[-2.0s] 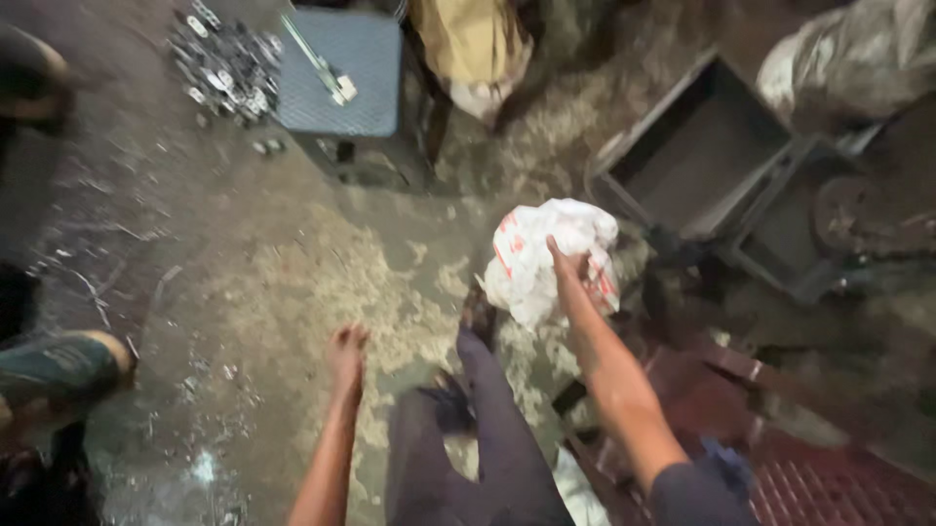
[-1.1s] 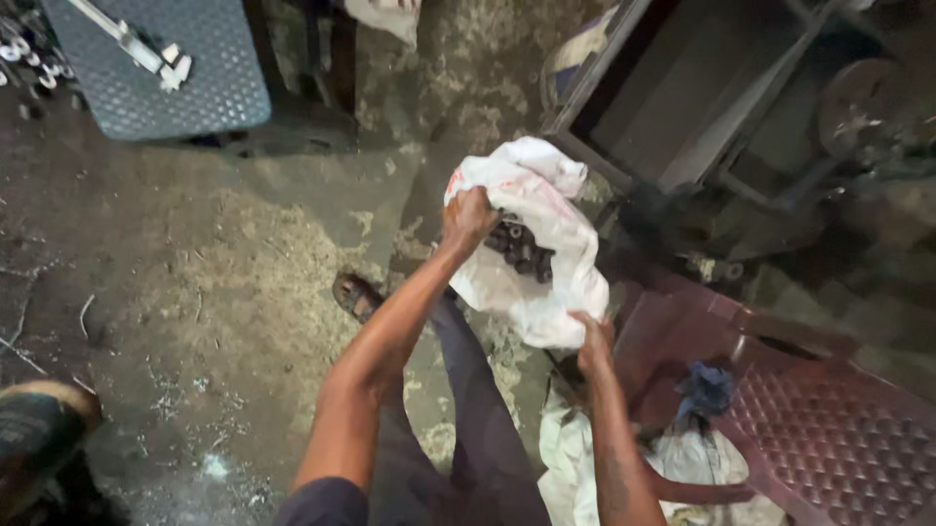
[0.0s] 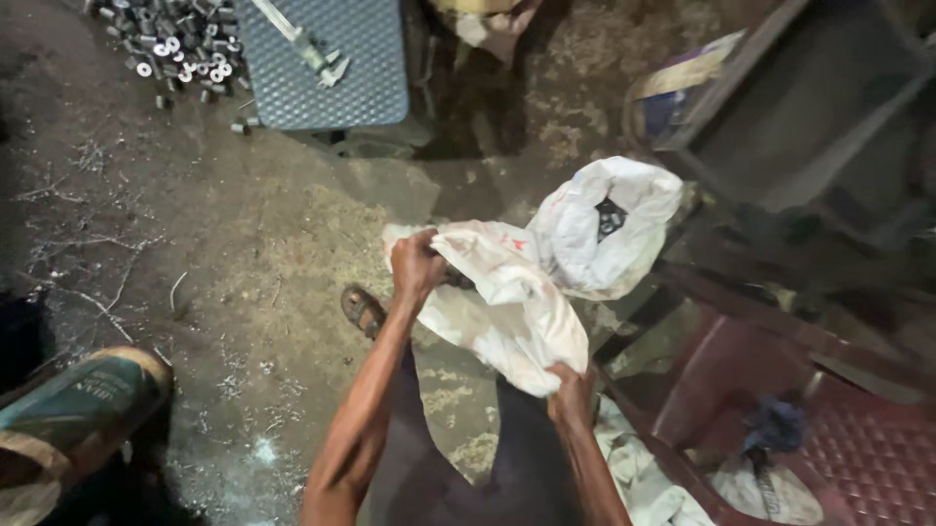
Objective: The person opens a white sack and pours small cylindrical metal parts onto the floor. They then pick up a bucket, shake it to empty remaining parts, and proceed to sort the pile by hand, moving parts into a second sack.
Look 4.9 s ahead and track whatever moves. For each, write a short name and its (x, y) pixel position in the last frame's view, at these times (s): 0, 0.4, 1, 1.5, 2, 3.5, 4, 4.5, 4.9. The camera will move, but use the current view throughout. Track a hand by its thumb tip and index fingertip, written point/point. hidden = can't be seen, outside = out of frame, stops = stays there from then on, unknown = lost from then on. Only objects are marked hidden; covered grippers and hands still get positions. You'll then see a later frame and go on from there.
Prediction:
white woven sack with red print: (490, 297) (395, 254) (393, 247) (375, 253) (358, 266) stops
small white paper slip: hidden hidden hidden hidden (362, 378) outside hidden hidden hidden
left hand: (450, 244)/(444, 232) (388, 199)/(377, 183) (398, 283)/(390, 277) (365, 295)/(354, 294) (346, 377)/(359, 372) outside outside outside (160, 522)/(174, 522)
right hand: (551, 359)/(551, 340) (445, 301)/(450, 292) (402, 256)/(399, 253) (399, 255)/(400, 255) (367, 370)/(369, 368) outside outside outside outside

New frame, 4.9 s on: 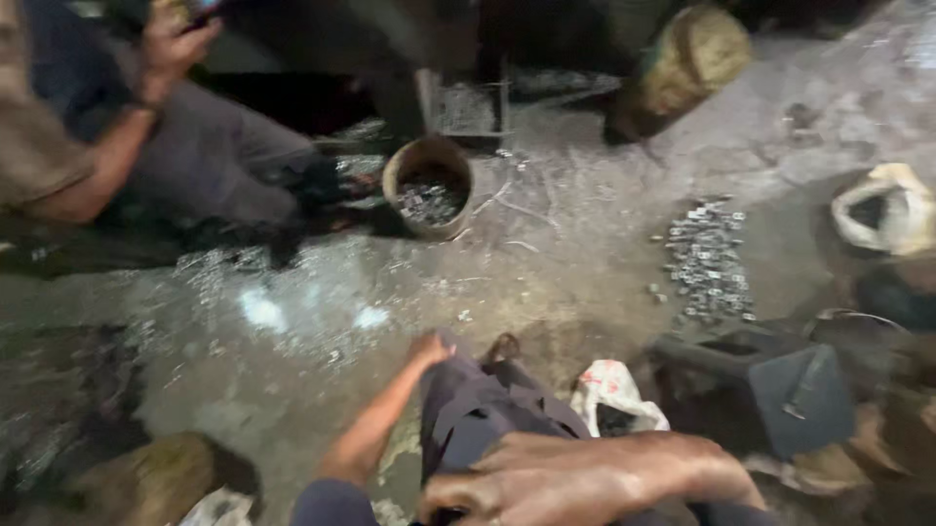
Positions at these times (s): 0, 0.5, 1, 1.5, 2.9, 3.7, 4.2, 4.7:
yellow and blue bucket with red base: (429, 187) (429, 187) (429, 187) (429, 187) (429, 187) (450, 195) (437, 201) (469, 250)
batch of small cylindrical metal parts: (429, 202) (429, 202) (429, 202) (429, 202) (429, 202) (425, 201) (424, 204) (441, 244)
left hand: (465, 333)/(451, 335) (464, 327)/(455, 331) (455, 333)/(453, 341) (461, 334)/(461, 341) (429, 342)/(419, 325) (462, 237)/(448, 227) (455, 226)/(457, 233) (415, 281)/(413, 283)
right hand: outside/(462, 514) (461, 434)/(425, 416) (476, 444)/(440, 451) (488, 455)/(468, 463) (437, 382)/(431, 390) (465, 184)/(485, 172) unknown

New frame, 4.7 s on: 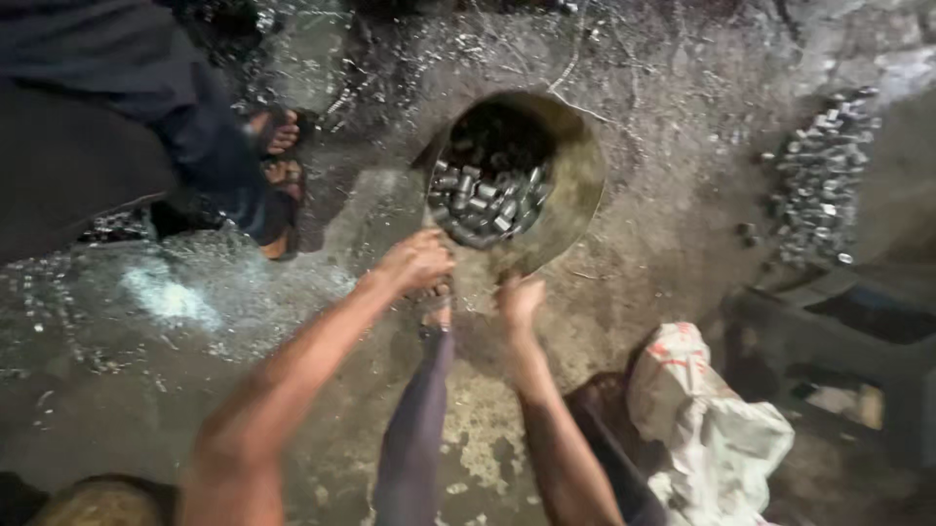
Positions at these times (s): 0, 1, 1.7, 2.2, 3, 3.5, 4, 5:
yellow and blue bucket with red base: (515, 187) (559, 282) (580, 302) (591, 311) (502, 284) (509, 315) (546, 353) (733, 484)
batch of small cylindrical metal parts: (490, 193) (514, 265) (583, 339) (619, 377) stops
left hand: (451, 265)/(447, 268) (566, 342)/(528, 326) (609, 391)/(590, 375) (508, 388)/(512, 383) (480, 246)/(464, 256) (479, 264)/(460, 267) (482, 301)/(442, 304) (528, 432)/(515, 419)
right hand: (515, 247)/(527, 251) (552, 250)/(560, 238) (592, 380)/(589, 348) (570, 382)/(571, 348) (476, 244)/(496, 230) (482, 259)/(502, 241) (512, 309)/(531, 280) (602, 491)/(612, 465)

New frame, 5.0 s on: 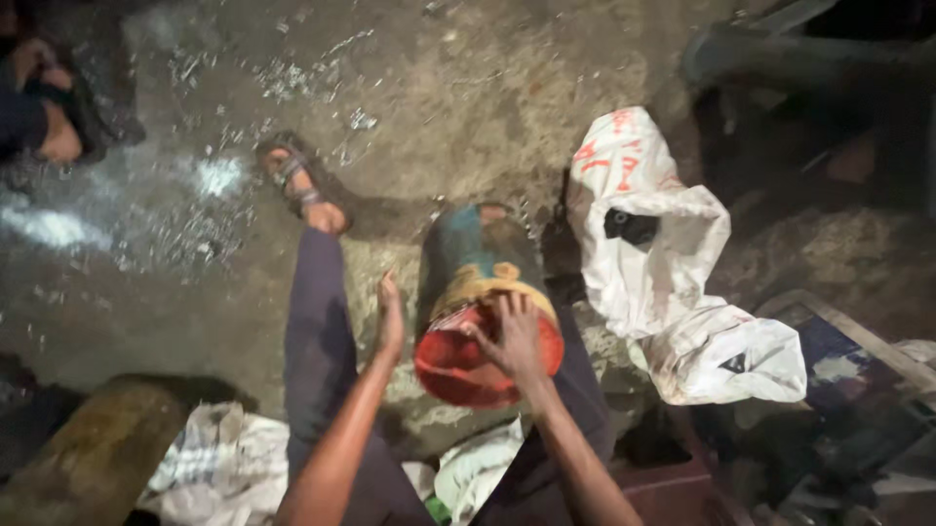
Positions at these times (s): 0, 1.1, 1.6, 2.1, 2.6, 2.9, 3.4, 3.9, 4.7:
yellow and blue bucket with red base: (486, 307) (466, 294) (421, 267) (522, 300) (424, 255) (381, 164) (366, 166) (351, 227) (303, 132)
left hand: (400, 282)/(404, 271) (384, 262)/(408, 252) (345, 204)/(348, 209) (505, 332)/(488, 295) (342, 176)/(355, 181) (282, 59)/(276, 96) (250, 75)/(261, 104) (200, 161)/(217, 175) (61, 112)/(90, 124)
right hand: (470, 327)/(492, 298) (528, 342)/(498, 335) (502, 336)/(475, 312) (602, 380)/(575, 356) (487, 360)/(478, 318) (465, 212)/(450, 204) (499, 163)/(464, 177) (499, 195)/(466, 195) (500, 153)/(480, 142)

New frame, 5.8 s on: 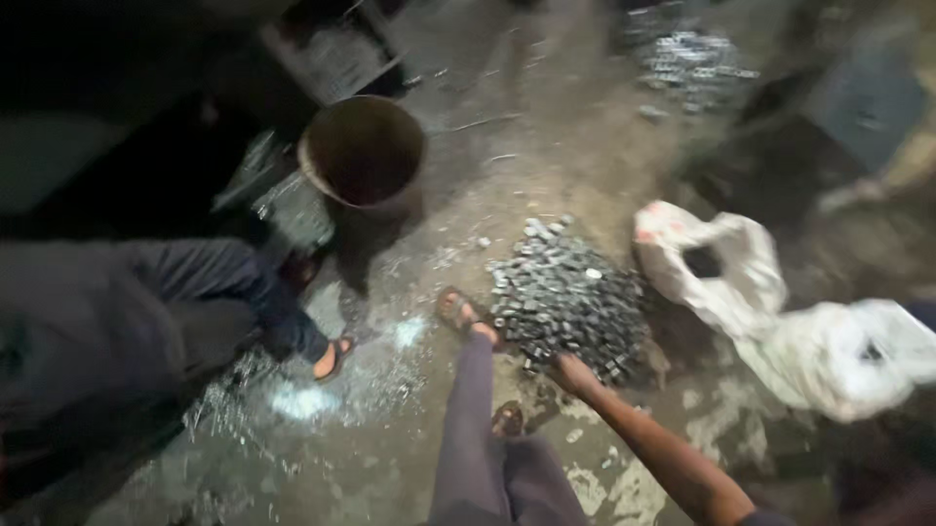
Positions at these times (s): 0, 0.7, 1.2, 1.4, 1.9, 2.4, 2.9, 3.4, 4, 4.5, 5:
left hand: (417, 460)/(423, 467) (411, 436)/(400, 441) (412, 455)/(408, 472) (434, 445)/(434, 458) outside outside/(587, 521) (558, 514)/(549, 513) (581, 505)/(575, 503) (625, 504)/(610, 502) (677, 503)/(654, 494) (645, 498)/(632, 491)
right hand: (533, 368)/(534, 352) outside outside outside outside outside outside outside outside outside outside

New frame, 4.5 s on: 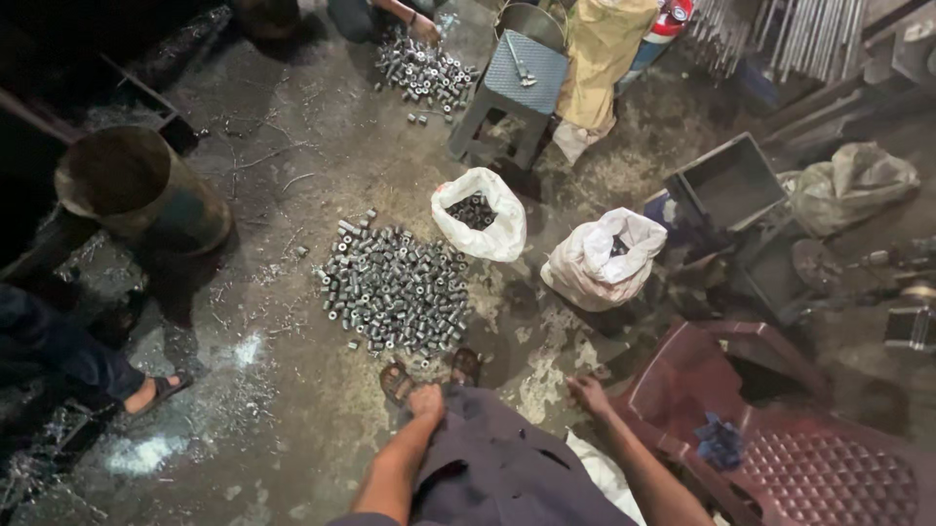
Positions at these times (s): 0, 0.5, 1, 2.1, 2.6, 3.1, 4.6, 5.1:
white woven sack with red print: (478, 215) (478, 215) (478, 215) (478, 215) (479, 213) (484, 225) (463, 236) (463, 236)
left hand: (445, 378)/(435, 383) (418, 382)/(419, 388) (434, 368)/(432, 372) (444, 361)/(439, 360) (454, 308)/(450, 316) (460, 192)/(465, 189) (451, 256)/(447, 248) (449, 249)/(443, 243)
right hand: (556, 367)/(554, 379) (515, 394)/(516, 408) (532, 374)/(529, 385) (520, 253)/(521, 262) (512, 219)/(537, 219) (538, 226)/(529, 225) (488, 266)/(476, 267) (469, 247)/(456, 250)

